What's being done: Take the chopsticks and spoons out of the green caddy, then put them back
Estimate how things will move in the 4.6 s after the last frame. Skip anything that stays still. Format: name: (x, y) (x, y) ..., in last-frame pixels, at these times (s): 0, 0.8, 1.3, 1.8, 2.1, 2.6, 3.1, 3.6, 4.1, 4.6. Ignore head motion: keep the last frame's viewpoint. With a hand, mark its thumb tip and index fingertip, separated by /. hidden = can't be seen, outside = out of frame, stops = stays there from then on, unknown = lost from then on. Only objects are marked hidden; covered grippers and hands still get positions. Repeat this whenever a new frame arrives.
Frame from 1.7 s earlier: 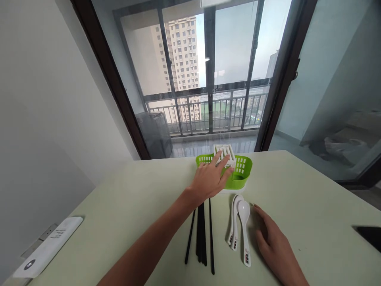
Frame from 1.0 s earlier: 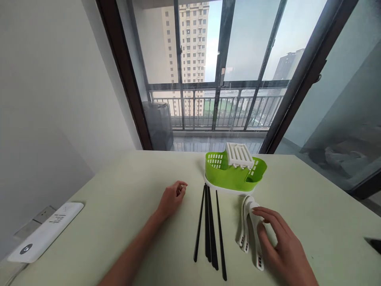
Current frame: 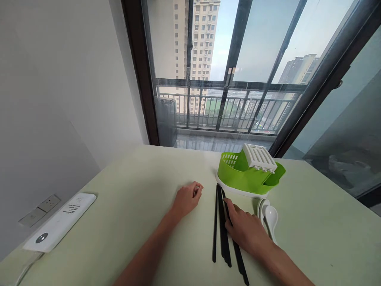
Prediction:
pair of black chopsticks: (233, 238) (235, 237) (229, 211) (214, 187) (218, 177) (221, 178) (219, 180) (255, 129) (240, 146) (241, 148)
left hand: (201, 188)/(203, 191) (200, 188)/(203, 191) (209, 194)/(213, 193) (224, 212)/(224, 218) (218, 203)/(218, 210) (213, 199)/(214, 202) (212, 199)/(212, 202) (200, 185)/(201, 184) (203, 190)/(207, 191) (205, 193)/(209, 194)
right hand: (234, 220)/(225, 203) (233, 220)/(226, 199) (226, 196)/(218, 175) (216, 187)/(210, 163) (220, 183)/(216, 161) (220, 168)/(233, 182) (219, 171)/(231, 181) (273, 109)/(272, 120) (242, 132)/(245, 139) (238, 143)/(245, 142)

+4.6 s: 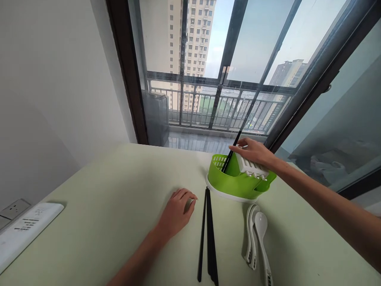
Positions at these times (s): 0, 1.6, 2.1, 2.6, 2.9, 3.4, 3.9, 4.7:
pair of black chopsticks: (212, 238) hidden hidden (213, 224) (212, 227) (216, 223) (228, 181) (238, 179)
pair of black chopsticks: (205, 234) (205, 234) (200, 230) (198, 228) (198, 228) (197, 223) stops
left hand: (193, 201)/(197, 202) (208, 223)/(201, 216) (200, 218)/(199, 213) (200, 212)/(198, 211) (201, 213)/(198, 212) (202, 207)/(200, 210) (216, 220)/(219, 237) (218, 223)/(215, 237)

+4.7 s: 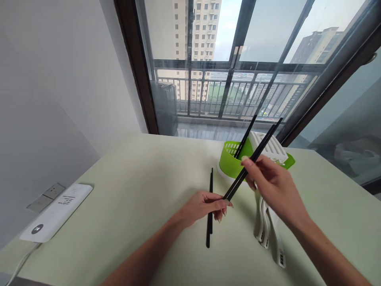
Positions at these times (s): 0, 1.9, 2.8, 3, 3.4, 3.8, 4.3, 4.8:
pair of black chopsticks: (252, 160) (287, 107) (251, 130) (251, 131) (252, 129) (251, 131) (253, 127) (253, 127)
pair of black chopsticks: (210, 209) (210, 209) (210, 209) (210, 209) (210, 209) (210, 209) (210, 209) (206, 201)
left hand: (230, 203)/(227, 215) (204, 169)/(208, 179) (204, 169)/(208, 182) (204, 169)/(208, 182) (205, 170)/(208, 182) (206, 170)/(209, 182) (208, 172)/(209, 182) (214, 192)/(205, 196)
right hand: (243, 162)/(251, 177) (299, 101)/(295, 100) (251, 123)/(248, 126) (249, 124)/(247, 129) (252, 122)/(250, 128) (252, 122)/(250, 129) (257, 122)/(253, 116) (265, 117)/(258, 113)

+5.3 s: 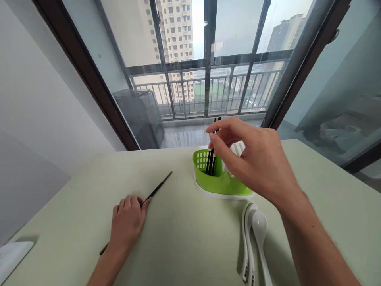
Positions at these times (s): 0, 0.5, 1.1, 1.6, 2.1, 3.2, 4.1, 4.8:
pair of black chopsticks: (142, 207) (141, 194) (181, 212) (179, 212) (180, 208) (227, 138) (210, 141) (210, 141)
left hand: (146, 200)/(142, 205) (142, 195)/(148, 203) (180, 230)/(187, 239) (184, 229)/(193, 233) (187, 227)/(200, 237) (182, 214)/(183, 208) (184, 215)/(185, 213) (196, 227)/(196, 233)
right hand: (216, 139)/(208, 136) (188, 165)/(184, 164) (158, 204)/(184, 224) (165, 215)/(180, 229) (169, 209)/(184, 222) (232, 122)/(239, 136) (221, 138)/(220, 127) (215, 167)/(205, 171)

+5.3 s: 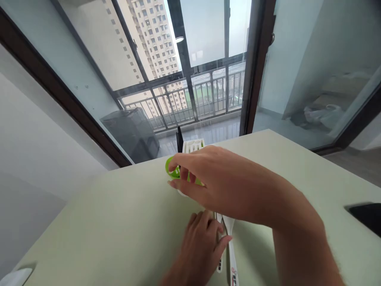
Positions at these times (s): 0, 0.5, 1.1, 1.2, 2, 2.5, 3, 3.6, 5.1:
white soup spoon: (218, 242) (220, 218) (205, 232) (194, 181) (161, 159) (163, 167) (168, 179) (157, 167) (157, 167)
white soup spoon: (223, 230) (223, 230) (223, 230) (223, 230) (223, 230) (223, 230) (223, 230) (223, 230) (180, 161)
left hand: (227, 239)/(223, 235) (236, 246)/(235, 256) (210, 193)/(207, 208) (196, 181)/(195, 193) (162, 161)/(165, 162) (158, 169)/(158, 160) (154, 176)/(154, 172) (157, 222)/(157, 223) (159, 184)/(163, 194)
right hand: (179, 183)/(183, 189) (191, 184)/(195, 190) (184, 166)/(179, 157) (182, 156)/(177, 140) (160, 167)/(155, 155) (172, 169)/(165, 165) (175, 180)/(175, 180) (170, 184)/(167, 179) (156, 158)/(153, 138)

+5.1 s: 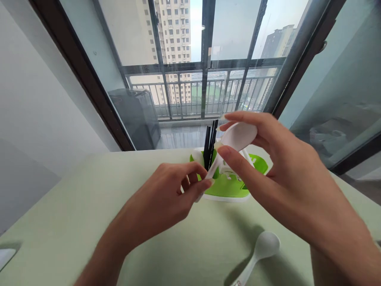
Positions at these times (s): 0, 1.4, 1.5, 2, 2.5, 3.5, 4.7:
white soup spoon: (220, 156) (184, 140) (168, 133) (189, 156) (189, 161) stops
white soup spoon: (257, 256) (257, 256) (257, 256) (257, 256) (257, 256) (257, 256) (257, 230)
left hand: (211, 182)/(208, 193) (174, 136)/(169, 135) (165, 131)/(158, 127) (195, 158)/(185, 149) (192, 163)/(189, 155) (200, 154)/(196, 150) (247, 254)/(242, 255)
right hand: (229, 148)/(223, 121) (210, 165)/(215, 174) (219, 163)/(218, 156) (222, 160)/(220, 156) (220, 160)/(219, 158) (219, 158)/(215, 154) (226, 160)/(218, 154)

